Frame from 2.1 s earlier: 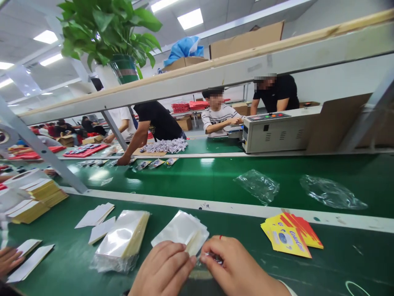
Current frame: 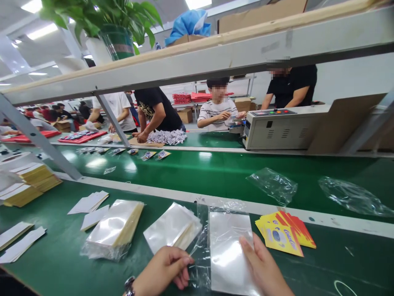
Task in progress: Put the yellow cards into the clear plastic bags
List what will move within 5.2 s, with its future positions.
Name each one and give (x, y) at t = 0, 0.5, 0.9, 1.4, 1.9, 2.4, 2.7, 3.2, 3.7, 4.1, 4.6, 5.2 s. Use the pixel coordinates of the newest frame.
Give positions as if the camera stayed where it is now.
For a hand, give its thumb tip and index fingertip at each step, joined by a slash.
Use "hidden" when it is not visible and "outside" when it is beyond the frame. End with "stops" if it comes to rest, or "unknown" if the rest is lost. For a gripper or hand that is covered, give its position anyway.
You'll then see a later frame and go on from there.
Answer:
small stack of clear plastic bags: (233, 252) (210, 257) (195, 262) (154, 231) (166, 228) (168, 231) (166, 238) hidden hidden hidden hidden hidden
crinkled clear plastic wrapper: (206, 243) (200, 219) (202, 253) (226, 243) (227, 180) (220, 188) stops
thick stack of clear plastic bags: (173, 229) (173, 229) (173, 229) (173, 229) (173, 229) (166, 236) (161, 243) (157, 244) (150, 246) (154, 257) (154, 260) (149, 236)
left hand: (195, 257)/(192, 269) (186, 244)/(193, 238) (181, 252)/(186, 241) (156, 212)/(158, 213) (168, 214)/(161, 201) (173, 212)/(171, 213) (176, 215)/(173, 217) (170, 226)/(170, 224) (161, 258)/(151, 233) (159, 283)/(154, 238) (164, 289)/(161, 241) (166, 216)/(164, 216)
right hand: (240, 235)/(233, 231) (223, 245)/(212, 247) (225, 236)/(215, 246) (250, 223)/(244, 230) (239, 175)/(239, 176) (192, 233)/(191, 240) (182, 226)/(186, 229) (180, 237)/(200, 227) (175, 260)/(190, 228) (175, 294)/(185, 234) (175, 292)/(183, 241) (164, 220)/(173, 222)

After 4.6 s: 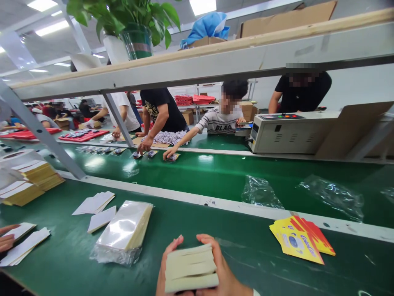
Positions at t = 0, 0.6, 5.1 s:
thick stack of clear plastic bags: (190, 268) (175, 240) (182, 237)
left hand: outside/(177, 246) (178, 219)/(176, 219) (179, 219)/(173, 220)
right hand: outside/(200, 246) (178, 223)/(185, 225) (297, 244)/(309, 251)

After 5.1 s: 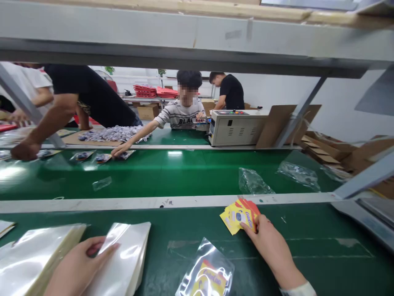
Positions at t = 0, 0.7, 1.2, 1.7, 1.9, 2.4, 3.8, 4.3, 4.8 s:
yellow ColaCao card: (244, 217) (249, 220) (252, 226) (241, 235) (240, 266) outside (212, 295) stops
clear plastic bag: (117, 253) (113, 254) (110, 255) (181, 277) (198, 292) outside (211, 286) stops
yellow ColaCao card: hidden hidden hidden hidden (234, 230) (234, 230) (243, 217) (253, 221) (216, 248)
right hand: (241, 227)/(249, 231) (254, 222)/(260, 221) (261, 229)/(261, 227) (255, 242)/(257, 233) (258, 270)/(263, 262) outside (250, 217)/(254, 217) (267, 226)/(264, 221) (246, 255)/(246, 255)

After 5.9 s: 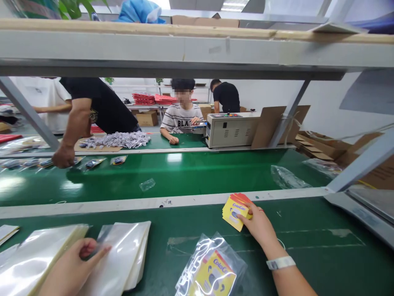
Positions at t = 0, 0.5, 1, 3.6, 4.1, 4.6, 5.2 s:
yellow ColaCao card: (236, 213) (240, 220) (245, 207) hidden hidden hidden hidden
clear plastic bag: (114, 251) (124, 249) (136, 246) hidden hidden hidden hidden
yellow ColaCao card: hidden hidden hidden (242, 219) (249, 212) (219, 237) (200, 269)
clear plastic bag: hidden hidden hidden hidden hidden (186, 251) (192, 267)
right hand: (240, 213)/(244, 206) (248, 215)/(246, 210) (251, 208)/(253, 208) (250, 215)/(251, 215) (261, 208)/(261, 211) (246, 234)/(250, 232) (206, 280)/(200, 267)

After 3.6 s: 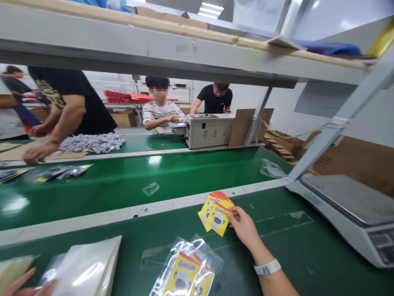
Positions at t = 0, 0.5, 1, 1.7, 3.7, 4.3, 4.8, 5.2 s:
yellow ColaCao card: (220, 218) (225, 210) (191, 244) (172, 283) outside hidden hidden hidden
clear plastic bag: hidden hidden (157, 266) (163, 283) (180, 288) hidden hidden hidden
yellow ColaCao card: hidden hidden (208, 220) (208, 220) (197, 230) (175, 278) (179, 295) (191, 288)
clear plastic bag: hidden hidden hidden hidden (151, 270) (161, 278) (179, 284) (188, 280)
clear plastic bag: hidden hidden hidden hidden hidden hidden (79, 285) (50, 289)
right hand: (227, 212)/(228, 213) (235, 204)/(236, 207) (218, 235)/(221, 233) (178, 293)/(172, 281) (214, 226)/(216, 220) (173, 286)/(159, 284) (192, 257)/(193, 243) (221, 216)/(227, 211)

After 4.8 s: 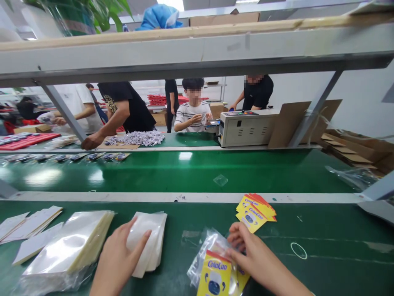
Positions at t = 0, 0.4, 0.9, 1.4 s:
yellow ColaCao card: (215, 277) (226, 276) stops
clear plastic bag: (215, 267) (225, 268) stops
yellow ColaCao card: (251, 218) (253, 218) (257, 215) (209, 217)
clear plastic bag: (144, 238) (128, 234) (125, 227) (172, 233)
left hand: (146, 231)/(138, 222) (123, 227)/(120, 229) (119, 226)/(119, 219) (161, 239)/(164, 233)
right hand: (229, 248)/(229, 236) (259, 218)/(266, 215) (267, 212)/(267, 210) (228, 221)/(230, 216)

